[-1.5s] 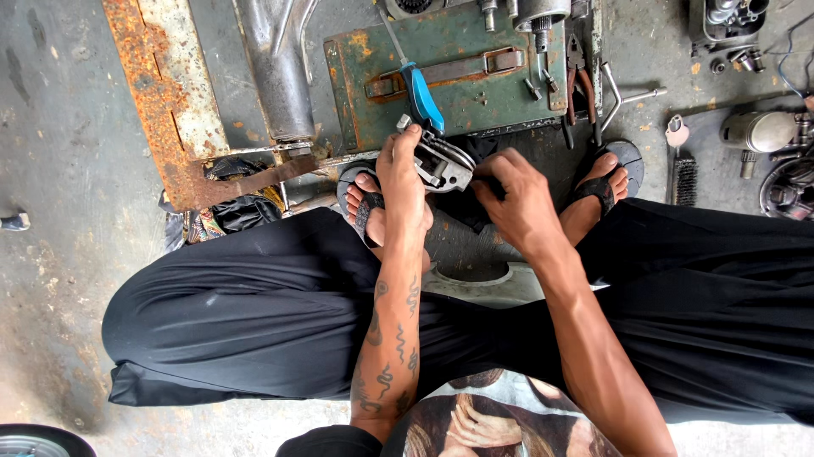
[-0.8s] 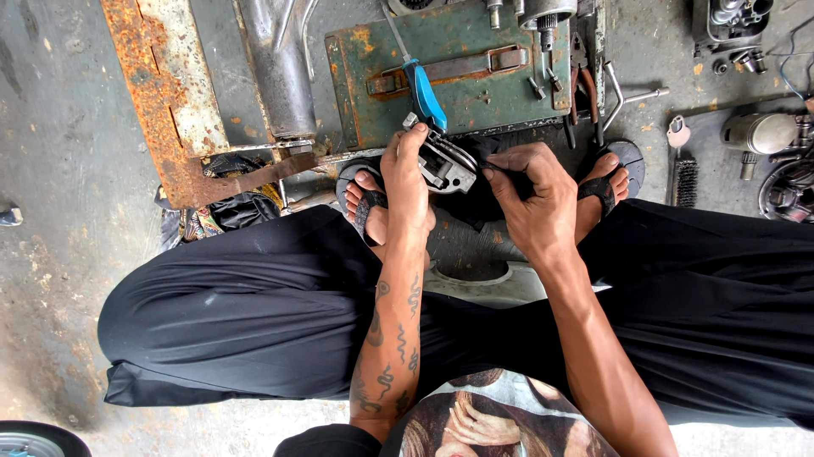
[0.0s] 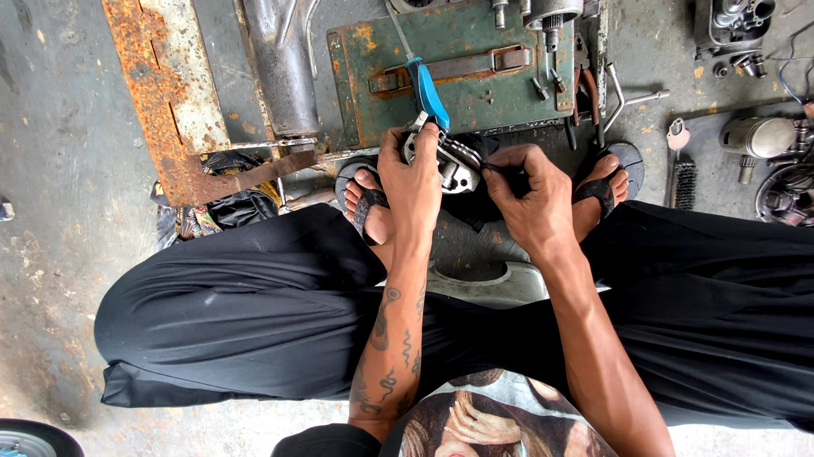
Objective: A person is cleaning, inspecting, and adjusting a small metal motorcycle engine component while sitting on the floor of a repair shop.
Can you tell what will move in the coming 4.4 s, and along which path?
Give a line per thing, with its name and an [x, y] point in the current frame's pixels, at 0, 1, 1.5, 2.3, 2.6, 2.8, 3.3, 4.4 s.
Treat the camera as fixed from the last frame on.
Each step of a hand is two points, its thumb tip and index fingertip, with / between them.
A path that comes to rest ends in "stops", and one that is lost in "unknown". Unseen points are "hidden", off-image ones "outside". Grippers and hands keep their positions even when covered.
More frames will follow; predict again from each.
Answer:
small metal gear selector assembly: [449, 163] [451, 162] [448, 164] [443, 171] [439, 172] [444, 175] [441, 165] [435, 148]
left hand: [432, 129]/[426, 141] [430, 128]/[428, 135] [428, 128]/[454, 105] [430, 136]/[463, 118] [416, 136]/[456, 111] [441, 147]/[464, 116] [434, 145]/[447, 116] [446, 131]/[423, 108]
right hand: [488, 166]/[494, 162] [489, 161]/[496, 164] [515, 165]/[515, 158] [472, 193]/[465, 182] [520, 179]/[509, 175] [468, 175]/[474, 170] [494, 178]/[493, 177] [507, 170]/[503, 169]

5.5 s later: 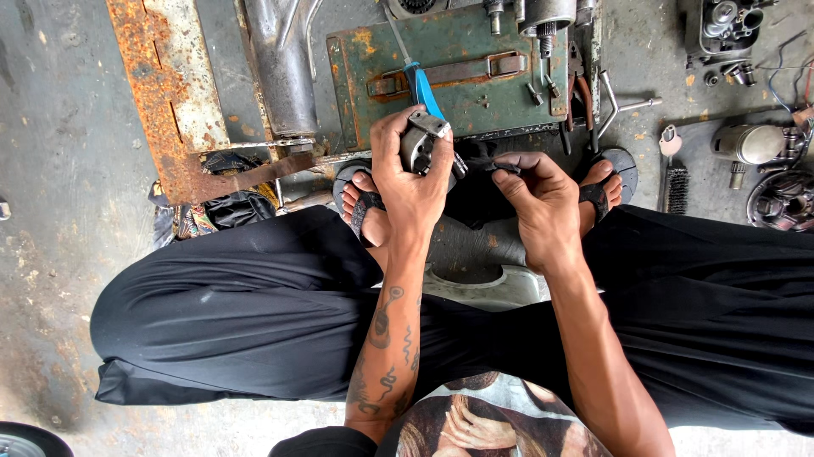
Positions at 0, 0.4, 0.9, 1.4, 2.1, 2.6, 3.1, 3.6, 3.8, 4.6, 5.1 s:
small metal gear selector assembly: [430, 146] [434, 145] [438, 147] [441, 147] [444, 148] [441, 152] [414, 150] [410, 161] [412, 164] [423, 164] [422, 157]
black cleaning rag: [477, 193] [476, 194] [478, 193] [482, 192] [484, 193] [478, 177] [473, 188] [461, 192] [457, 193] [487, 186] [456, 182]
left hand: [444, 131]/[421, 108] [454, 132]/[428, 111] [458, 136]/[433, 116] [461, 135]/[434, 115] [464, 136]/[439, 116] [458, 139]/[434, 123] [427, 131]/[400, 118] [395, 135]/[381, 125] [413, 134]/[390, 125] [391, 160]/[394, 120] [421, 156]/[412, 125]
right hand: [495, 170]/[498, 159] [484, 168]/[488, 156] [479, 166]/[483, 157] [476, 170]/[481, 160] [480, 167]/[484, 158] [479, 179]/[476, 164] [491, 164]/[491, 157] [483, 160]/[485, 154] [461, 172]/[458, 162] [528, 155]/[530, 144] [454, 159]/[454, 149]

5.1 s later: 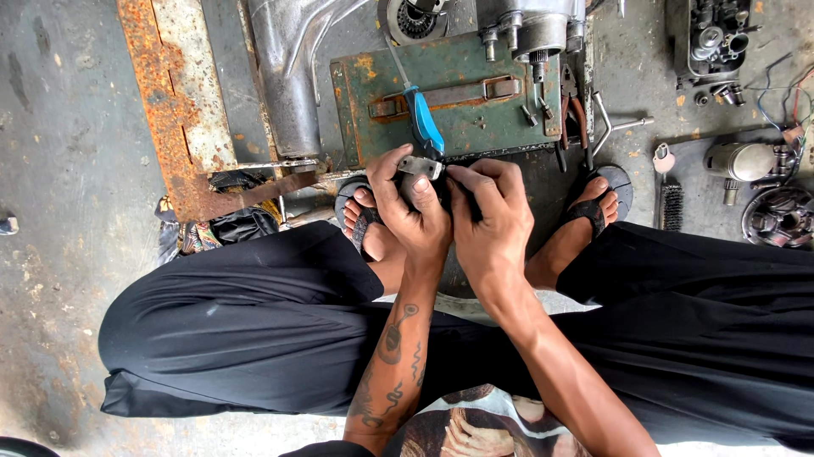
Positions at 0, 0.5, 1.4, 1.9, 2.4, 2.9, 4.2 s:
small metal gear selector assembly: [421, 178] [427, 161] [427, 175] [435, 181] [418, 194] [431, 194] [429, 174]
black cleaning rag: [454, 201] [469, 197] [452, 206] [460, 210] [477, 207] [469, 231] [482, 203]
left hand: [420, 177]/[411, 147] [407, 162]/[406, 134] [382, 147]/[432, 140] [394, 140]/[436, 141] [377, 137]/[424, 145] [375, 141]/[433, 148] [387, 140]/[427, 124]
right hand: [452, 179]/[451, 170] [473, 158]/[473, 150] [433, 188]/[435, 180] [451, 186]/[457, 180] [504, 168]/[500, 169] [457, 182]/[440, 179] [504, 188]/[505, 210]

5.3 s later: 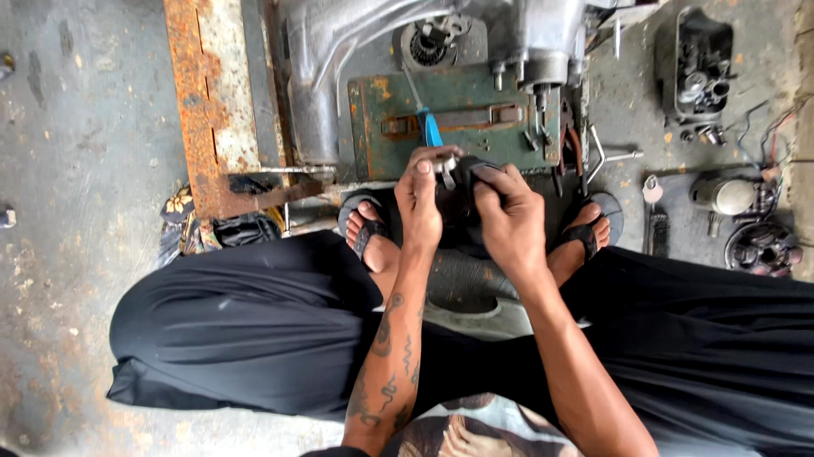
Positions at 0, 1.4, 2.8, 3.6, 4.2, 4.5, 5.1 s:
small metal gear selector assembly: [448, 175] [468, 173] [426, 167] [442, 159] [449, 168] [432, 158] [490, 175]
black cleaning rag: [468, 203] [476, 221] [456, 205] [491, 204] [491, 181] [473, 211] [473, 238]
left hand: [424, 161]/[454, 150] [459, 164]/[436, 137] [402, 150]/[397, 134] [414, 152]/[414, 132] [443, 164]/[432, 137] [404, 154]/[398, 134] [473, 177]/[462, 137]
right hand: [479, 186]/[470, 177] [460, 206]/[493, 158] [476, 171]/[483, 148] [509, 188]/[494, 164] [501, 173]/[512, 150] [474, 211]/[483, 216] [509, 186]/[505, 158]

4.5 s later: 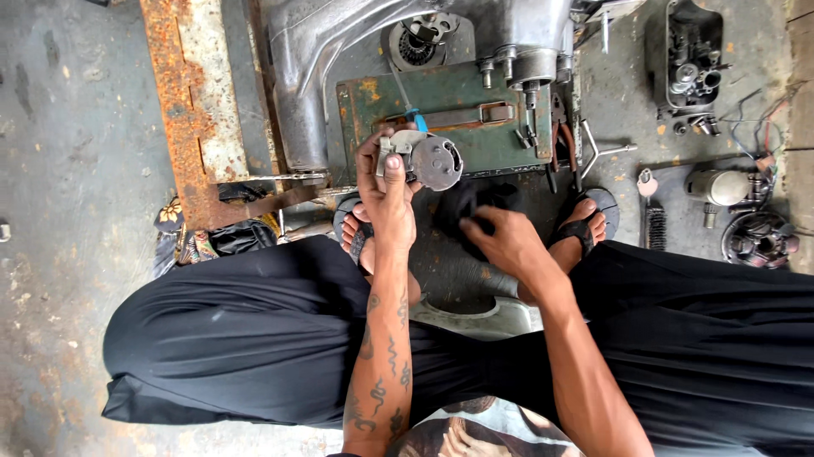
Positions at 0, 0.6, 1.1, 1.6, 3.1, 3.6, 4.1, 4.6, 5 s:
small metal gear selector assembly: [424, 159] [483, 174] [481, 175] [475, 171] [441, 198] [444, 208] [443, 191] [442, 211] [447, 188]
black cleaning rag: [468, 209] [444, 246] stops
left hand: [395, 156]/[389, 135] [465, 176]/[453, 136] [464, 182]/[447, 137] [434, 164]/[457, 131] [407, 155]/[444, 158] [414, 152]/[458, 172] [399, 162]/[434, 163] [425, 153]/[456, 173] [415, 162]/[432, 166]
right hand: [469, 209]/[478, 214] [502, 185]/[498, 156] [512, 174]/[496, 163] [492, 176]/[489, 157] [426, 242]/[445, 176] [424, 250]/[459, 200] [428, 212]/[467, 185] [427, 255]/[455, 202] [449, 204]/[471, 187]

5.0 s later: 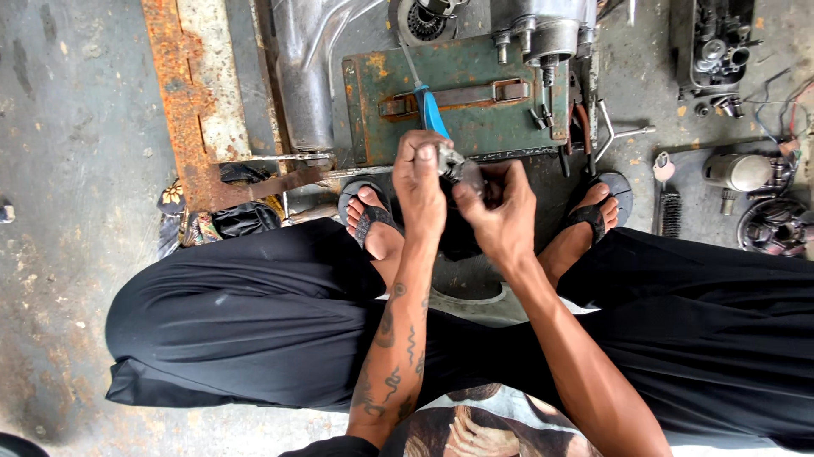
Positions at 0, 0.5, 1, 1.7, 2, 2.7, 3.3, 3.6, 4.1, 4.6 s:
small metal gear selector assembly: [460, 173] [462, 176] [460, 194] [461, 168] [465, 189] [457, 162] [464, 177] [457, 165] [486, 158] [495, 160]
left hand: [428, 145]/[445, 149] [422, 136]/[450, 144] [449, 129]/[465, 157] [468, 151]/[454, 141] [449, 139]/[465, 150] [461, 147]/[449, 137] [442, 137]/[453, 140] [453, 143]/[444, 128] [468, 139]/[461, 114] [462, 138]/[484, 109]
right hand: [461, 189]/[485, 172] [450, 202]/[476, 169] [445, 231]/[477, 185] [467, 180]/[483, 177] [458, 213]/[480, 177] [458, 174]/[480, 170] [445, 201]/[473, 165] [451, 174]/[487, 161] [467, 177]/[495, 148] [493, 161]/[519, 129]

